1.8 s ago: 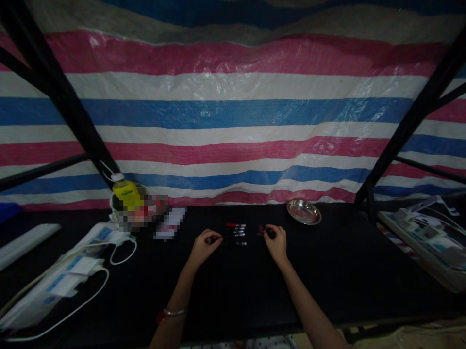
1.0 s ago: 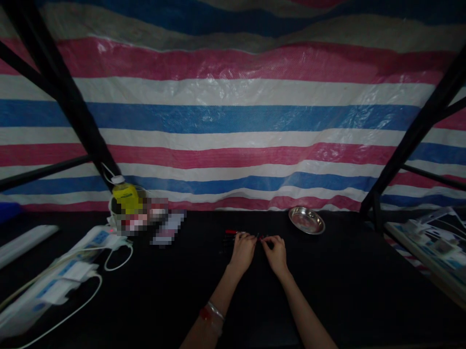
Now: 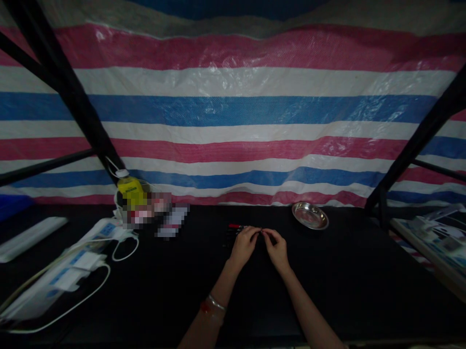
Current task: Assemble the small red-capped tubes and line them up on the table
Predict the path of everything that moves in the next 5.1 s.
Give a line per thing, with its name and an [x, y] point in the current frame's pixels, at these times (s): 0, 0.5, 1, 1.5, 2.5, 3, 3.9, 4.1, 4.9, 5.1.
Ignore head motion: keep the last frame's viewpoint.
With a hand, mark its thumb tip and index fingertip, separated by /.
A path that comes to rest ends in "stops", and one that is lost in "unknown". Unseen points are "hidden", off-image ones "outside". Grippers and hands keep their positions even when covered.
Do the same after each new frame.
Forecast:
black pen-like tube with clear end: [239, 236] [239, 236] [239, 236] [239, 236] [240, 237] [245, 231] [255, 237] [254, 235] [249, 232] [244, 234]
left hand: [257, 234]/[263, 231] [257, 235]/[264, 231] [255, 236]/[262, 220] [240, 237]/[239, 234] [241, 238]/[243, 237] [248, 231]/[250, 228] [259, 240]/[263, 236] [258, 239]/[261, 235] [255, 235]/[257, 233] [252, 231]/[254, 236]
right hand: [265, 233]/[262, 231] [264, 234]/[260, 232] [261, 238]/[259, 226] [264, 234]/[264, 223] [264, 234]/[267, 231] [266, 234]/[270, 230] [268, 234]/[271, 230] [265, 236]/[263, 233] [271, 233]/[272, 228] [269, 234]/[271, 229]

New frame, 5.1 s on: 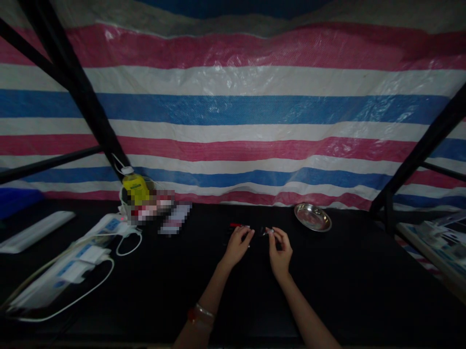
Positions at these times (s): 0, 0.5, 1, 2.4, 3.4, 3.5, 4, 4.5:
black pen-like tube with clear end: [245, 234] [246, 235] [241, 234] [232, 236] stops
left hand: [253, 231]/[256, 235] [250, 228]/[253, 236] [234, 223]/[234, 233] [227, 230]/[226, 233] [260, 236]/[268, 236] [261, 237]/[268, 239] [258, 235]/[267, 232] [257, 233]/[265, 229]
right hand: [271, 234]/[273, 229] [271, 235]/[273, 232] [259, 237]/[259, 235] [273, 238]/[274, 232] [273, 237]/[271, 233] [273, 237]/[271, 233] [276, 240]/[270, 233] [276, 236]/[272, 230]

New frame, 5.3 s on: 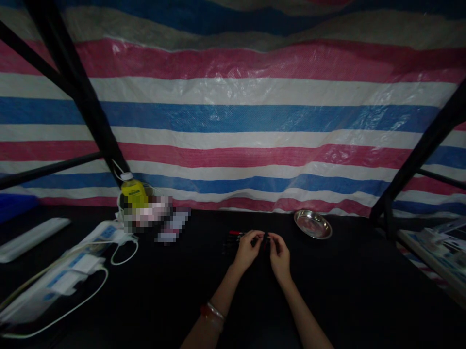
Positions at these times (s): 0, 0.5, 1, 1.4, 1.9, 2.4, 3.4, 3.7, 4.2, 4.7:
black pen-like tube with clear end: [232, 238] [232, 238] [232, 238] [232, 238] [232, 238] [232, 238] hidden hidden [242, 237] [243, 235]
left hand: [261, 239]/[266, 235] [263, 240]/[269, 238] [264, 240]/[269, 239] [265, 242]/[269, 240] [264, 241]/[269, 240] [263, 239]/[268, 238] [258, 238]/[259, 226] [242, 231]/[236, 221] [239, 233]/[232, 224] [236, 234]/[237, 219]
right hand: [272, 240]/[269, 234] [271, 239]/[270, 235] [274, 238]/[275, 234] [275, 238]/[277, 234] [274, 238]/[275, 232] [271, 233]/[273, 229] [260, 232]/[261, 229] [257, 234]/[258, 231] [251, 237]/[251, 233] [255, 234]/[255, 230]

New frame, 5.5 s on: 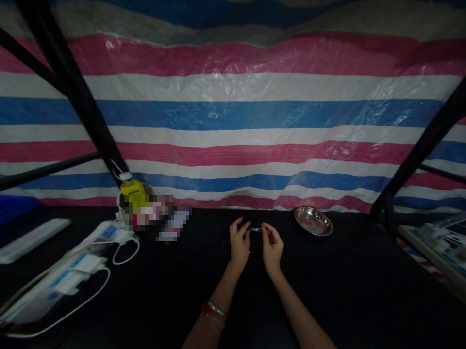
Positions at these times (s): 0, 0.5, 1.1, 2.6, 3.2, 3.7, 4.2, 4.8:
black pen-like tube with clear end: [251, 230] [254, 229] [241, 233] [239, 238] stops
left hand: [245, 231]/[251, 222] [256, 232]/[258, 223] [243, 223]/[240, 236] [229, 229]/[228, 232] [268, 241]/[273, 237] stops
right hand: [264, 229]/[263, 225] [261, 233]/[262, 222] [262, 228]/[261, 224] [276, 231]/[274, 226] [274, 234]/[272, 232] [274, 233]/[274, 234] [271, 229]/[270, 231] [273, 228]/[273, 230]

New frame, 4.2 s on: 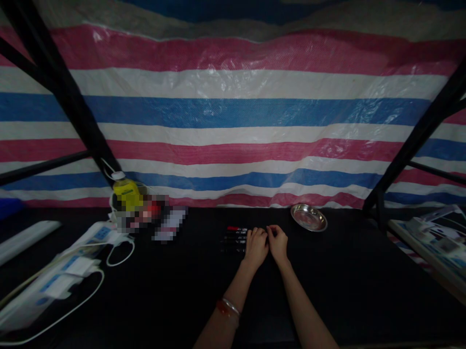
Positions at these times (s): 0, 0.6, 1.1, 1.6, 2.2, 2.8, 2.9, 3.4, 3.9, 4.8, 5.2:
left hand: [267, 240]/[270, 238] [267, 239]/[271, 236] [269, 240]/[273, 237] [267, 234]/[272, 230] [268, 233]/[272, 231] [268, 232]/[272, 232] [268, 233]/[272, 232] [265, 233]/[269, 233] [257, 230]/[247, 219] [247, 221]/[245, 223] [248, 222]/[250, 229]
right hand: [268, 226]/[267, 228] [270, 225]/[269, 228] [277, 224]/[276, 226] [280, 223]/[279, 222] [270, 223]/[270, 224] [270, 222]/[270, 225] [271, 222]/[271, 225] [265, 225]/[265, 223] [264, 225]/[266, 221] [263, 225]/[264, 219] [257, 229]/[255, 223]

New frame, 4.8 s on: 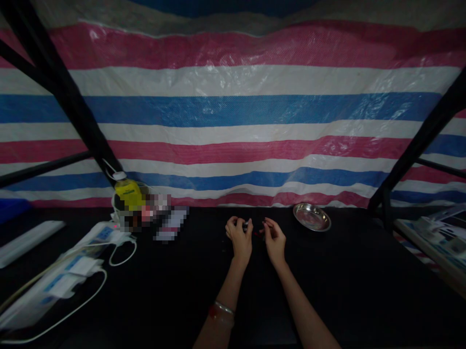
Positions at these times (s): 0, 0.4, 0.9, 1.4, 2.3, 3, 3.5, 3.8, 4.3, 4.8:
left hand: [248, 220]/[247, 223] [249, 222]/[251, 229] [253, 223]/[254, 231] [255, 225]/[258, 232] [246, 219]/[248, 234] [227, 220]/[228, 230] [224, 225]/[220, 228] [248, 229]/[251, 227] [255, 237]/[264, 238] [257, 234]/[264, 235]
right hand: [265, 225]/[266, 218] [259, 229]/[256, 223] [260, 228]/[257, 225] [260, 227]/[261, 219] [268, 225]/[267, 220] [249, 233]/[248, 231] [255, 231]/[251, 227] [272, 225]/[270, 223] [265, 237]/[257, 229] [266, 234]/[263, 228]

